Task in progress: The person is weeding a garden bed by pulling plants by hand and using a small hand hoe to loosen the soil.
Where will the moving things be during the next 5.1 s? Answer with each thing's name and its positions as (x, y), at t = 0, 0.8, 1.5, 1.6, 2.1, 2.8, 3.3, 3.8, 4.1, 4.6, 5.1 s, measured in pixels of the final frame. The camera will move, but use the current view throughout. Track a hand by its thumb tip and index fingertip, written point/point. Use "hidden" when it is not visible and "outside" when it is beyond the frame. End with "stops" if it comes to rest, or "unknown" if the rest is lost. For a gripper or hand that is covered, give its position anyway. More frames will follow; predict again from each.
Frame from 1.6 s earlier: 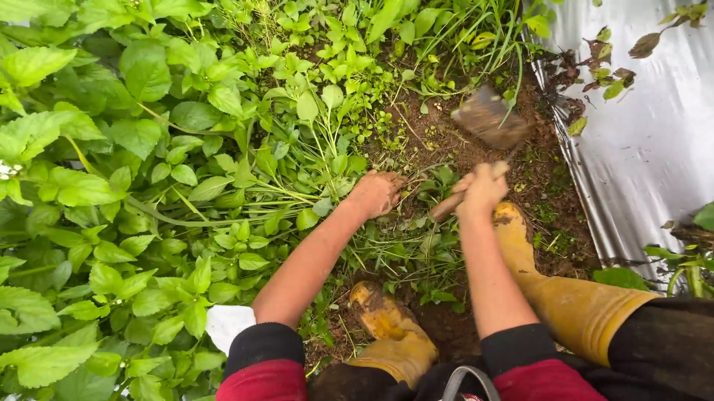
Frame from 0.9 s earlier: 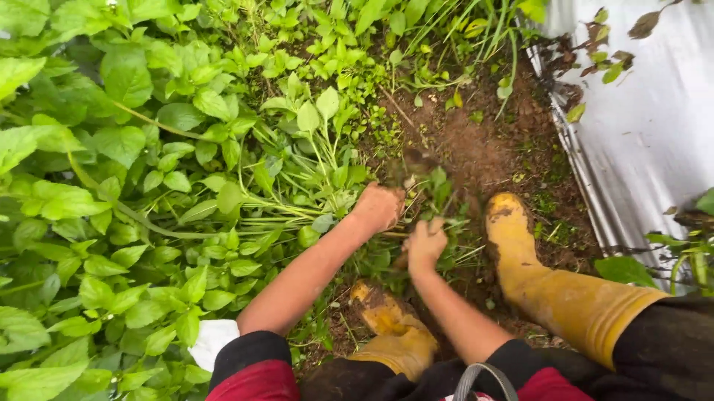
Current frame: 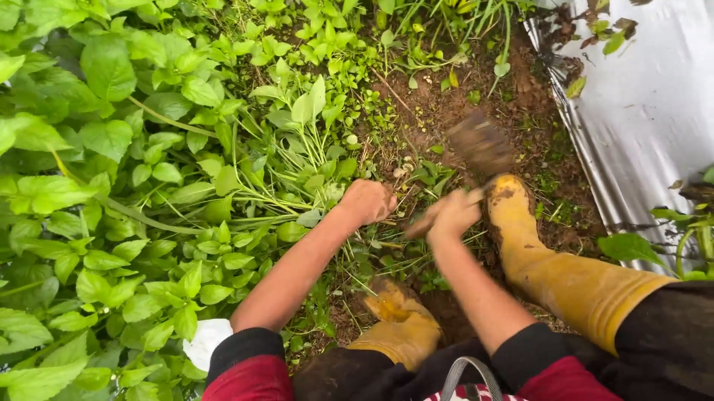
small hand hoe with wooden handle: (482, 159) (422, 160) (426, 108) (417, 116) (367, 171) (383, 164) (366, 165) (363, 128) (358, 151) (363, 165) (368, 183)
bunch of long-stemmed leafy weeds: (288, 187) (278, 195) (265, 201) stops
left hand: (389, 200)/(376, 203) (346, 228)/(338, 232) (359, 220)/(359, 219) (375, 183)/(378, 181) (384, 154)/(393, 132) (346, 195)/(351, 186) (340, 206)/(342, 203) (339, 210)/(339, 209) (341, 211)/(334, 184) (346, 220)/(346, 207) (349, 230)/(339, 232)
right hand: (451, 195)/(456, 202) (414, 201)/(422, 206) (439, 138)/(438, 139) (412, 161)/(419, 164) (377, 194)/(386, 196) (383, 201)/(390, 206) (368, 208)/(374, 212) (383, 168)/(377, 173) (371, 183)/(373, 184) (363, 212)/(368, 219) (383, 213)/(382, 222)

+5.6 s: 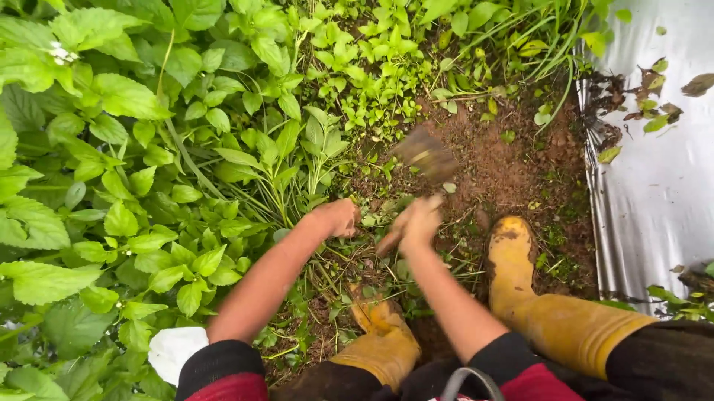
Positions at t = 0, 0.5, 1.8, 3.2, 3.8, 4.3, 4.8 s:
small hand hoe with wooden handle: (430, 165) (456, 138) (400, 132) (354, 115) (353, 114) (353, 105) (317, 134)
clump of weeds with long grass blades: hidden hidden hidden (293, 163) (283, 187) (294, 202) (295, 208)
left hand: (355, 235)/(344, 233) (349, 233)/(341, 235) (369, 218)/(366, 212) (313, 116)/(330, 93) (318, 192)/(319, 196) (330, 204)/(326, 196) (320, 236)/(324, 223)
right hand: (422, 200)/(423, 202) (429, 175)/(427, 183) (393, 163)/(399, 173) (353, 150)/(356, 154) (359, 145)/(360, 151) (354, 138)/(358, 138) (335, 165)/(338, 165)

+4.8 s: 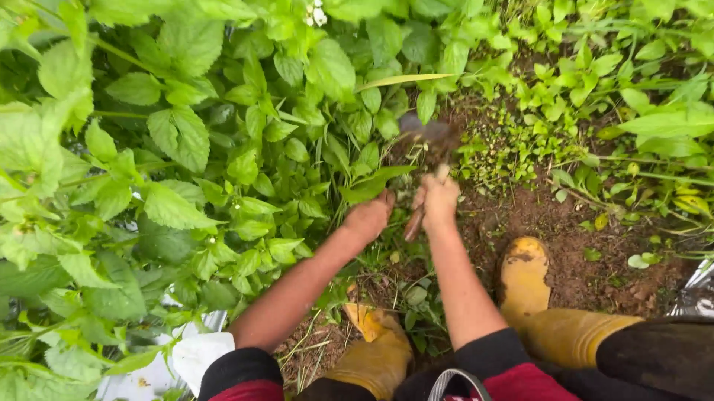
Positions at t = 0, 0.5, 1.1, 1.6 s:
small hand hoe with wooden handle: (433, 143) (433, 162) (472, 157) (445, 159)
clump of weeds with long grass blades: (363, 187) (360, 180) (346, 190) (335, 259)
left hand: (365, 220)/(374, 211) (366, 223)/(365, 218) (361, 214)/(360, 234) (333, 257)/(336, 252)
right hand: (429, 180)/(432, 182) (423, 205)/(428, 211) (450, 189)/(453, 191) (433, 182)/(441, 183)

